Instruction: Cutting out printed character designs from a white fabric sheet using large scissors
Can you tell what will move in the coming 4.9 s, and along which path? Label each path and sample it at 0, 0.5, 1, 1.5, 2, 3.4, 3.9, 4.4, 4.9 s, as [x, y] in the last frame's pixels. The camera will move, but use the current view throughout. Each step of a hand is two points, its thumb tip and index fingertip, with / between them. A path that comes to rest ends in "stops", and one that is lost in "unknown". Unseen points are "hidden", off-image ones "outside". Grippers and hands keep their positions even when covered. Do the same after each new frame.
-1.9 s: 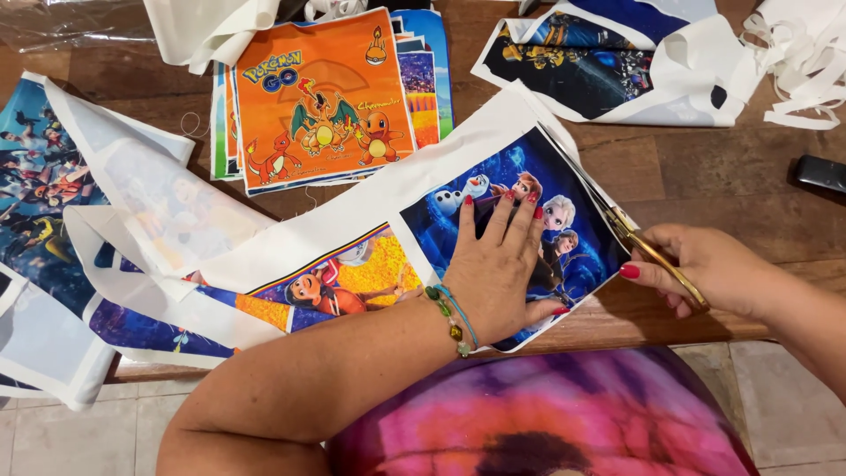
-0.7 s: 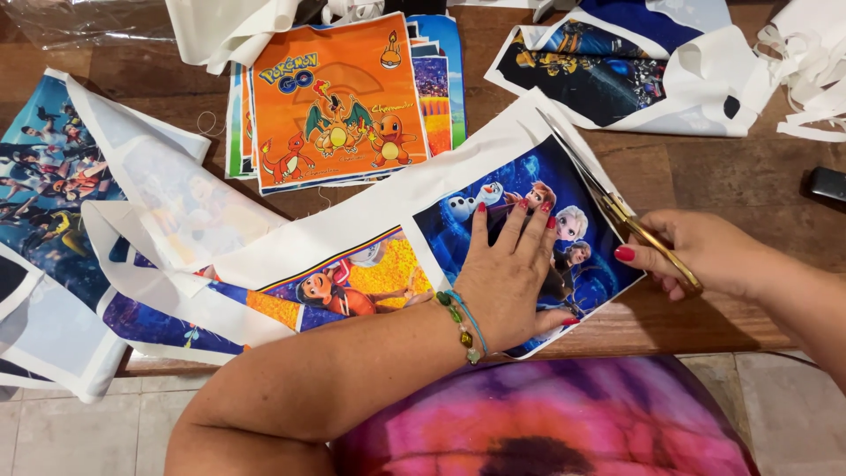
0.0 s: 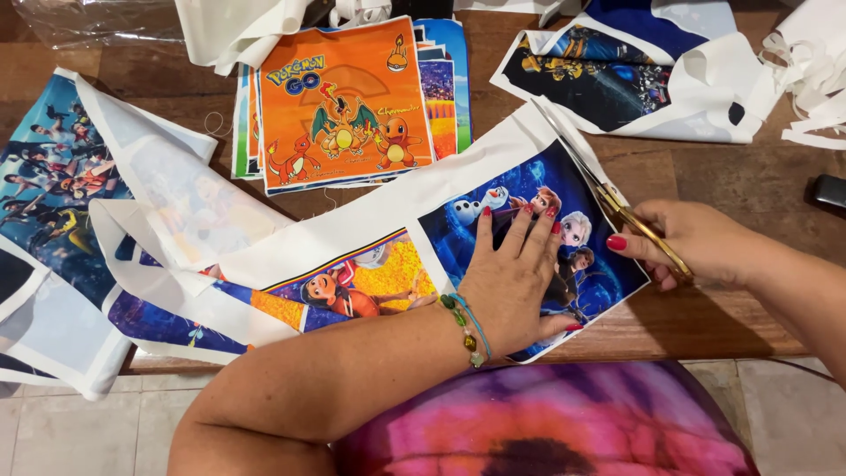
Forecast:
large gold-handled scissors: [616, 205] [608, 196] [602, 184] [594, 165] [616, 173] [657, 267] [676, 266] stops
long white fabric sheet with cartoon panels: [394, 264] [392, 264] [394, 264] [390, 264] [387, 264] [325, 202] [366, 239] [377, 239] [375, 239]
left hand: [582, 325]/[560, 233] [583, 327]/[561, 235] [583, 328]/[562, 235] [583, 328]/[562, 234] [573, 327]/[569, 238] [463, 178]/[451, 123] [564, 381]/[557, 302] [564, 385]/[562, 312] [563, 385]/[563, 312]
right hand: [608, 242]/[630, 249] [603, 228]/[625, 239] [596, 215]/[621, 228] [590, 198]/[608, 207] [623, 215]/[630, 214] [706, 312]/[692, 287] [726, 312]/[707, 291] stops

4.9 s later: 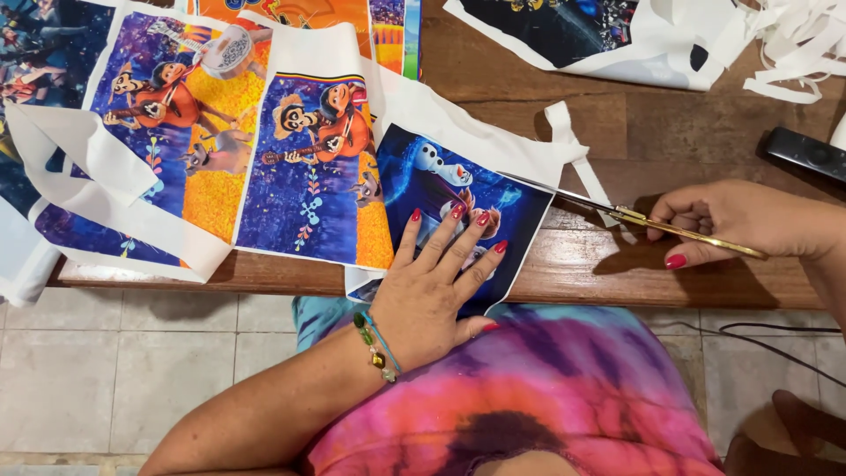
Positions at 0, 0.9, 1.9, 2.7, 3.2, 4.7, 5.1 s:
large gold-handled scissors: [632, 217] [629, 223] [625, 223] [600, 211] [592, 204] [553, 189] [542, 183]
long white fabric sheet with cartoon panels: [315, 167] [304, 153] [301, 155] [303, 159] [301, 158] [301, 163] [298, 164]
left hand: [495, 324]/[501, 253] [425, 275]/[381, 196] [427, 276]/[379, 196] [429, 274]/[382, 195] [430, 273]/[383, 195] [436, 278]/[385, 199] [436, 279]/[385, 199]
right hand: [667, 266]/[654, 244] [663, 273]/[652, 246] [652, 276]/[647, 248] [624, 266]/[625, 236] [615, 259]/[616, 231] [577, 236]/[579, 220] [566, 230]/[566, 210]

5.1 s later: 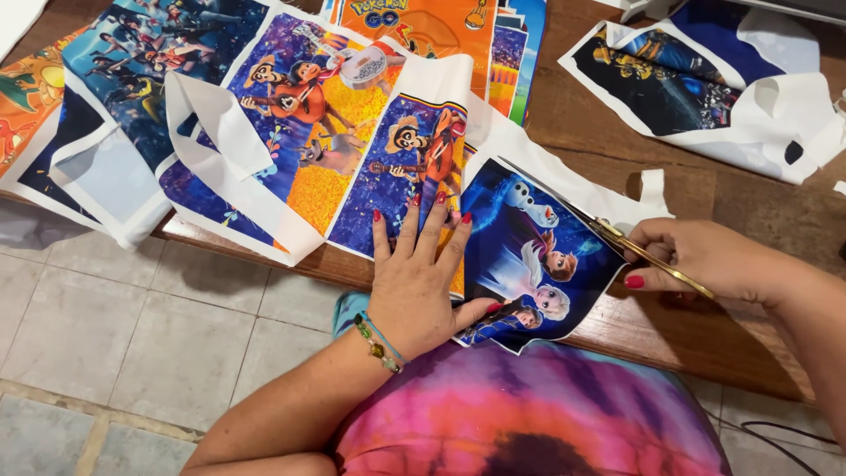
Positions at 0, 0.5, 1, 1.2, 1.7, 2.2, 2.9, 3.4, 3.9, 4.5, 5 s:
large gold-handled scissors: [611, 234] [603, 226] [596, 221] [588, 215] [580, 208] [577, 206] [566, 197] [561, 194] [557, 190] [554, 187] [678, 255]
long white fabric sheet with cartoon panels: [397, 169] [398, 167] [397, 167] [396, 167] [398, 168] [398, 167] [397, 165] [397, 163] [392, 155] [379, 153] [371, 158]
left hand: [501, 304]/[469, 218] [502, 304]/[468, 217] [502, 305]/[470, 220] [502, 306]/[470, 220] [502, 307]/[470, 222] [502, 307]/[472, 221] [502, 308]/[472, 222] [503, 306]/[472, 222] [501, 306]/[465, 216] [398, 227]/[371, 172] [471, 305]/[511, 260]
right hand: [628, 284]/[629, 265] [619, 275]/[620, 260] [612, 269]/[614, 254] [603, 262]/[607, 248] [595, 258]/[606, 243] [594, 253]/[603, 243] [580, 244]/[588, 234] [578, 237]/[581, 229] [572, 233]/[576, 224] [570, 229]/[575, 222] [711, 313]/[708, 278]

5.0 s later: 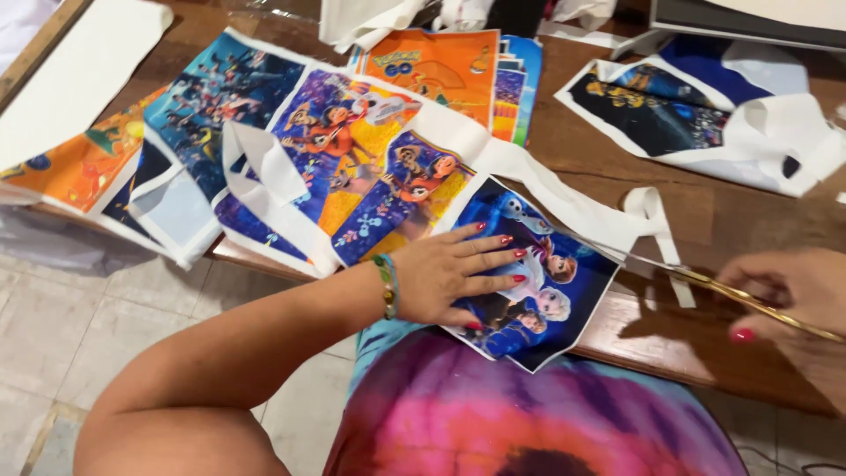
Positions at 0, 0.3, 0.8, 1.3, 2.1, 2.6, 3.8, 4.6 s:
large gold-handled scissors: [687, 275] [766, 311] [759, 407] [737, 377] outside outside outside [733, 459]
long white fabric sheet with cartoon panels: [390, 192] [411, 185] [397, 177] [379, 202] [433, 184] [404, 184] [470, 177] [475, 220]
white fabric piece with dark prints: [703, 116] [703, 116] [703, 116] [703, 116] [703, 116] [693, 109] outside outside
left hand: [481, 323]/[518, 280] [541, 291]/[565, 259] [675, 209]/[683, 206] [360, 126]/[353, 80] [645, 201]/[657, 174] [661, 112]/[671, 82] [690, 293]/[733, 247] [525, 213]/[546, 150]
right hand: [725, 332]/[721, 298] [783, 374]/[781, 343] outside/[753, 417] [772, 452]/[729, 400] [845, 434]/[821, 386] [827, 407]/[816, 364] outside/[841, 368] outside

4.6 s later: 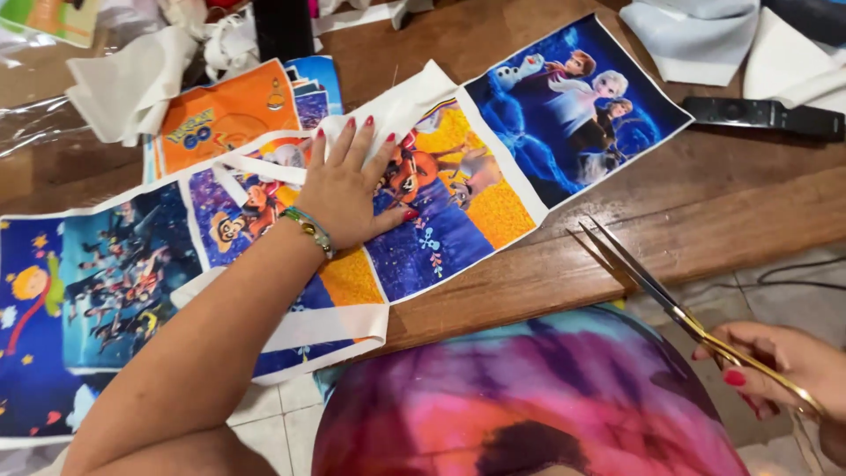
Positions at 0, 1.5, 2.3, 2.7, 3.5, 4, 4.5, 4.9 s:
large gold-handled scissors: [689, 323] [581, 259] [583, 265] [581, 266] [564, 248] [565, 242] [553, 230] [542, 217]
long white fabric sheet with cartoon panels: [383, 225] [364, 202] [358, 199] [357, 200] [353, 201] stops
left hand: [412, 213]/[400, 142] [471, 259]/[466, 164] [471, 245]/[448, 155] [471, 251]/[439, 152] stops
right hand: [720, 374]/[699, 356] [590, 306]/[590, 297] [591, 311]/[593, 308] [588, 313]/[590, 309] [571, 291]/[578, 295] [569, 286]/[578, 287] [561, 271]/[567, 278] [549, 257]/[561, 265]

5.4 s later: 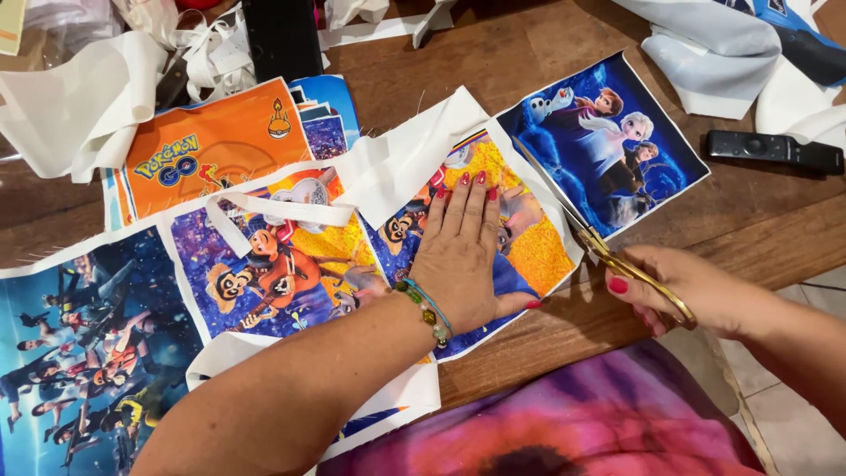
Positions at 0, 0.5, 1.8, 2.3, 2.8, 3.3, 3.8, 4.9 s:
large gold-handled scissors: [595, 242] [587, 232] [575, 204] [572, 199] [568, 194] [556, 185] [549, 177] [529, 163]
right hand: [611, 287]/[613, 297] [599, 271]/[594, 286] [583, 248]/[602, 253] [579, 240]/[596, 248] [575, 232]/[597, 244] [563, 219]/[585, 234] [556, 213]/[580, 226] [535, 188]/[557, 209]

